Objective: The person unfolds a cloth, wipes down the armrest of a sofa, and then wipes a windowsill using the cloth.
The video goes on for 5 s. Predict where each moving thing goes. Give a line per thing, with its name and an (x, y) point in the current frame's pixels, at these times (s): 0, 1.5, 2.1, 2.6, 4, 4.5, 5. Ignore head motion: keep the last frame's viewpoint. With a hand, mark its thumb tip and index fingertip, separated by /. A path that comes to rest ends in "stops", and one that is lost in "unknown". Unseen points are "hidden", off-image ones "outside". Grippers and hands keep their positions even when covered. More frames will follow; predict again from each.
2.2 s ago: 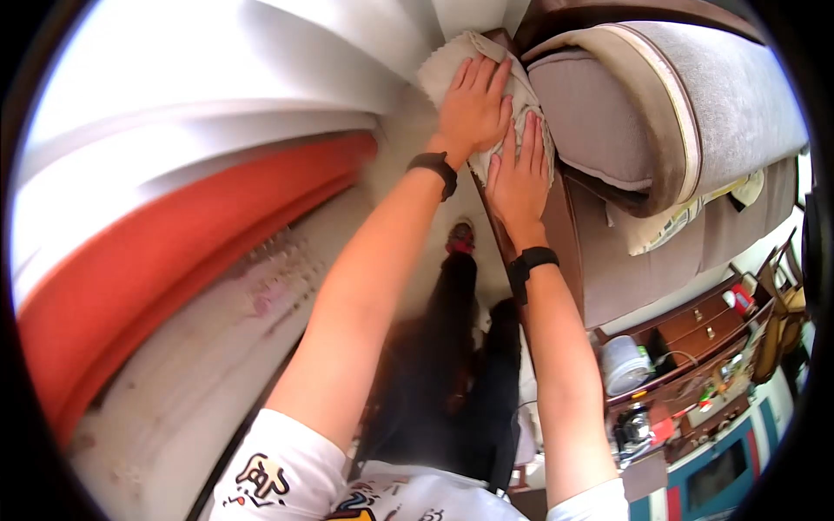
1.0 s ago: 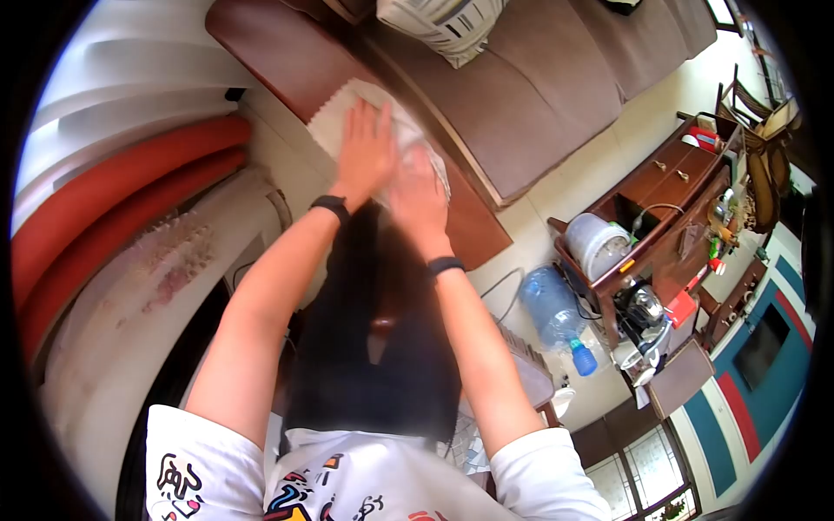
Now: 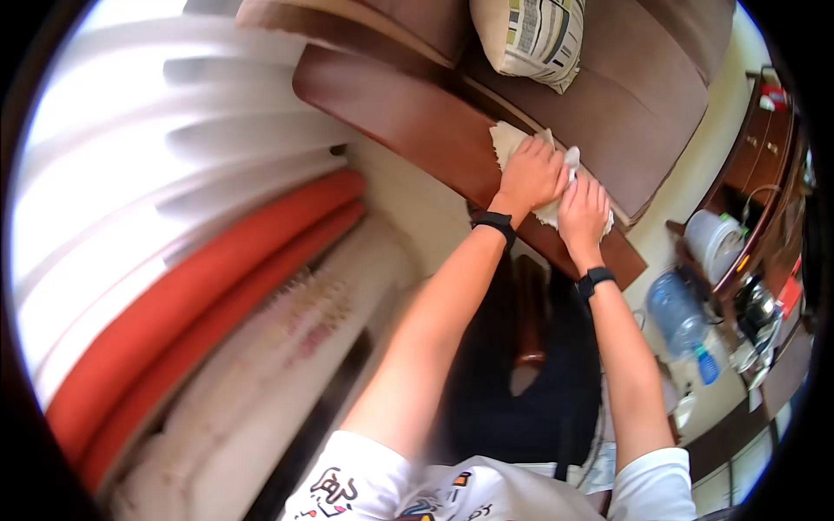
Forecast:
off-white cleaning cloth: (555, 172) (609, 212) (629, 237) (612, 236) (584, 275) (513, 225) (457, 175)
left hand: (567, 167)/(554, 164) (602, 209)/(596, 203) (637, 246)/(638, 227) (633, 244)/(631, 226) (584, 290)/(565, 286) (515, 241)/(520, 240) (461, 186)/(450, 193)
right hand: (572, 185)/(579, 173) (619, 224)/(621, 226) (639, 241)/(630, 240) (636, 234)/(628, 233) (585, 284)/(566, 272) (518, 224)/(494, 208) (457, 173)/(430, 156)

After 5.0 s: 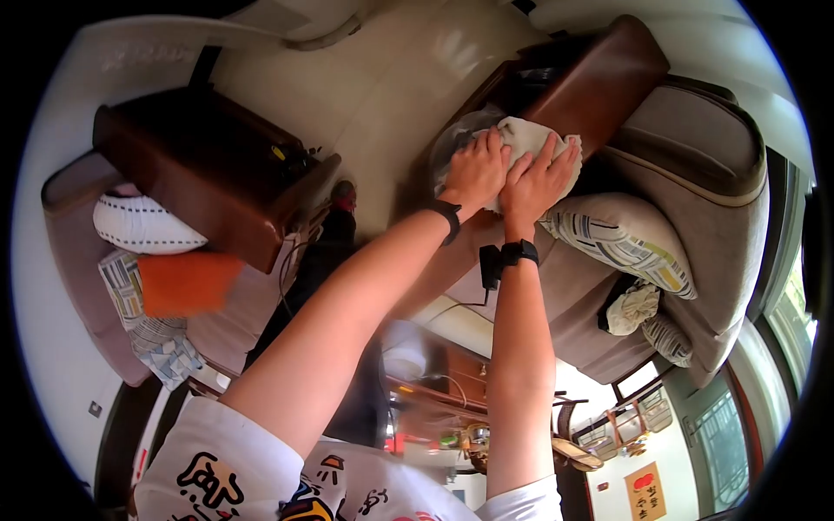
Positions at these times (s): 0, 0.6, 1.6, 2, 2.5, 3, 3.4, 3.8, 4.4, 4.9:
off-white cleaning cloth: (524, 150) (591, 90) (553, 135) (536, 154) (437, 247) (402, 280) (396, 293) (392, 283) (393, 294) (383, 294)
left hand: (507, 149)/(494, 130) (576, 79)/(561, 64) (593, 72)/(575, 63) (526, 135)/(509, 125) (407, 242)/(404, 238) (376, 287)/(373, 279) (378, 297)/(397, 292) (380, 254)/(396, 259) (380, 259)/(396, 266) (367, 262)/(381, 265)
right hand: (529, 154)/(555, 134) (598, 85)/(617, 69) (612, 87)/(629, 77) (547, 145)/(574, 133) (423, 245)/(444, 222) (379, 287)/(384, 265) (385, 296)/(383, 273) (370, 288)/(369, 267) (381, 290)/(405, 280) (378, 305)/(400, 300)

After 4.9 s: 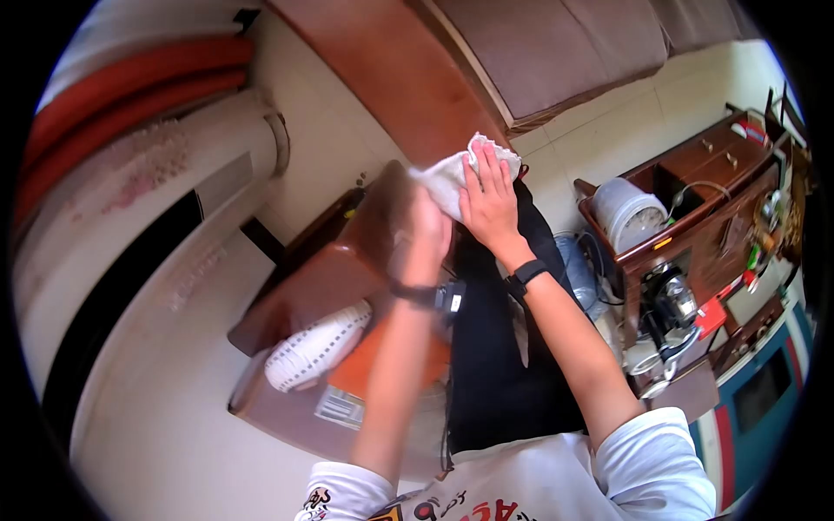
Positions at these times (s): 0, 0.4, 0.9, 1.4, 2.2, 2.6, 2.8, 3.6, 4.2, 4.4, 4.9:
off-white cleaning cloth: (463, 176) (467, 186) (496, 134) (509, 167) (565, 434) hidden hidden hidden hidden hidden hidden
left hand: (411, 173)/(437, 160) (453, 209)/(448, 179) (444, 166)/(448, 156) (450, 157)/(453, 157) (517, 460)/(468, 436) unknown
right hand: (468, 189)/(470, 156) (487, 200)/(512, 166) (457, 167)/(490, 134) (458, 149)/(461, 134) (609, 423)/(683, 343) unknown

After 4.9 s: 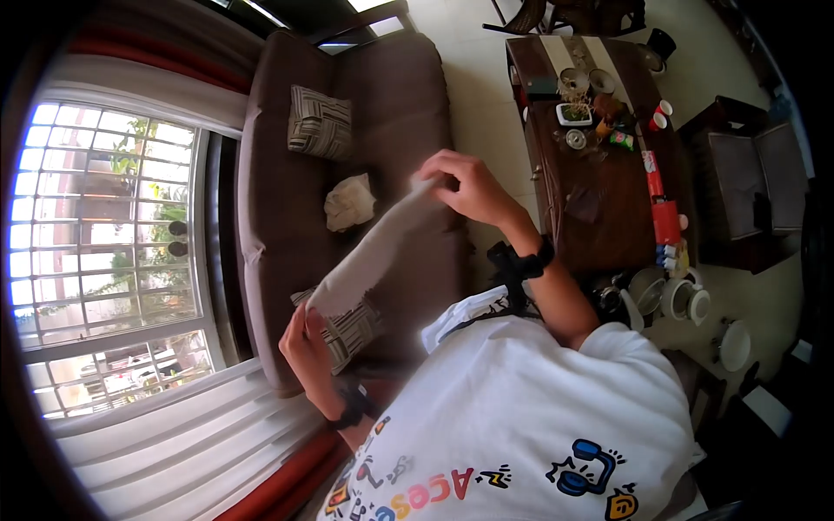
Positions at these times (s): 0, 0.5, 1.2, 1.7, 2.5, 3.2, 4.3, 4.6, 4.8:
off-white cleaning cloth: (374, 250) (404, 151) (265, 162) (227, 178) (235, 153) (182, 287) (212, 315) (226, 304) (223, 306)
left hand: (311, 312)/(308, 301) (325, 182)/(323, 171) (236, 205)/(233, 200) (207, 213)/(207, 214) (205, 164)/(194, 159) (170, 321)/(162, 305) (211, 336)/(205, 339) (224, 315)/(222, 319) (224, 314)/(220, 318)
right hand: (435, 190)/(428, 180) (482, 121)/(476, 112) (300, 103)/(298, 103) (261, 119)/(248, 121) (273, 100)/(267, 108) (192, 231)/(186, 218) (197, 292)/(198, 290) (221, 294)/(215, 290) (223, 300)/(216, 296)

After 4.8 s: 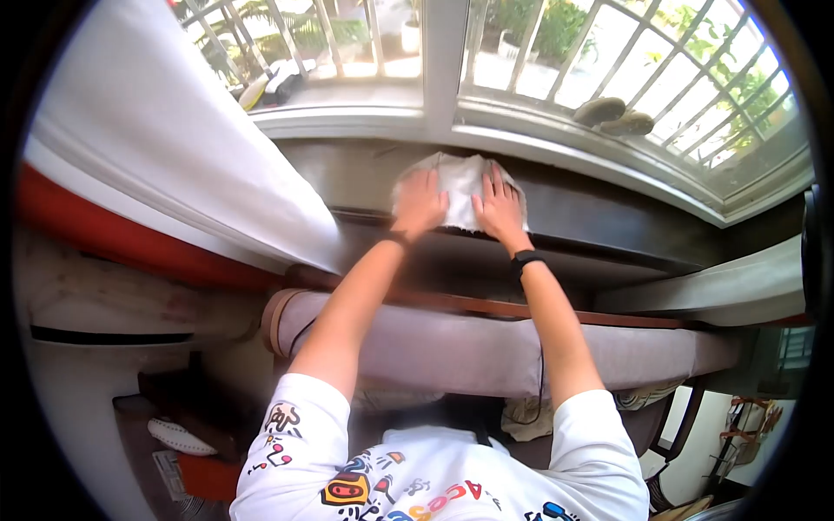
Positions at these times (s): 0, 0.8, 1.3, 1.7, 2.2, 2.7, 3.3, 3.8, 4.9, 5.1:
off-white cleaning cloth: (460, 191) (447, 181) (458, 190) (523, 209) (423, 183) (390, 182) (499, 202) (542, 208) (403, 184) (402, 183)
left hand: (443, 193)/(434, 173) (446, 186)/(441, 169) (449, 194)/(443, 170) (517, 214)/(518, 188) (413, 179)/(407, 153) (382, 183)/(370, 161) (490, 208)/(486, 187) (540, 214)/(534, 201) (391, 189)/(392, 179) (393, 189)/(392, 175)
right hand: (474, 197)/(486, 174) (444, 186)/(447, 162) (468, 196)/(471, 171) (527, 213)/(536, 189) (435, 194)/(442, 169) (402, 192)/(403, 168) (503, 210)/(506, 186) (548, 216)/(549, 197) (405, 194)/(410, 170) (402, 192)/(411, 172)

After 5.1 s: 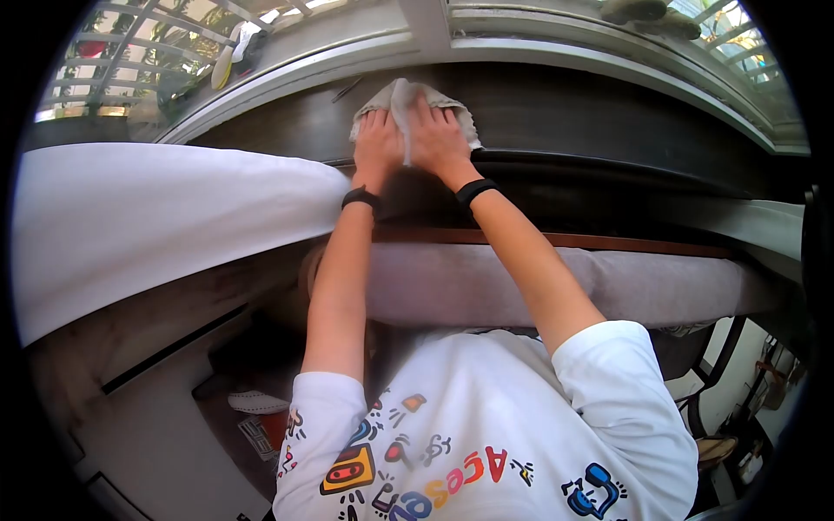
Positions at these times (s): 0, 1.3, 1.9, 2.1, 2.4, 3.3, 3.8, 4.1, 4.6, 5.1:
off-white cleaning cloth: (408, 120) (533, 120) (526, 124) (470, 125) (474, 127) (480, 122) (519, 128) (597, 133) (673, 141) (666, 140)
left hand: (399, 128)/(395, 113) (524, 133)/(513, 117) (512, 131)/(489, 101) (456, 134)/(429, 111) (461, 136)/(436, 110) (464, 139)/(451, 105) (495, 142)/(479, 109) (576, 147)/(562, 113) (664, 153)/(660, 122) (661, 153)/(656, 121)
right hand: (409, 131)/(415, 105) (547, 124)/(548, 104) (554, 133)/(556, 107) (496, 134)/(492, 106) (501, 134)/(497, 107) (497, 135)/(500, 113) (546, 137)/(547, 112) (619, 143)/(622, 119) (680, 152)/(683, 131) (675, 147)/(679, 126)

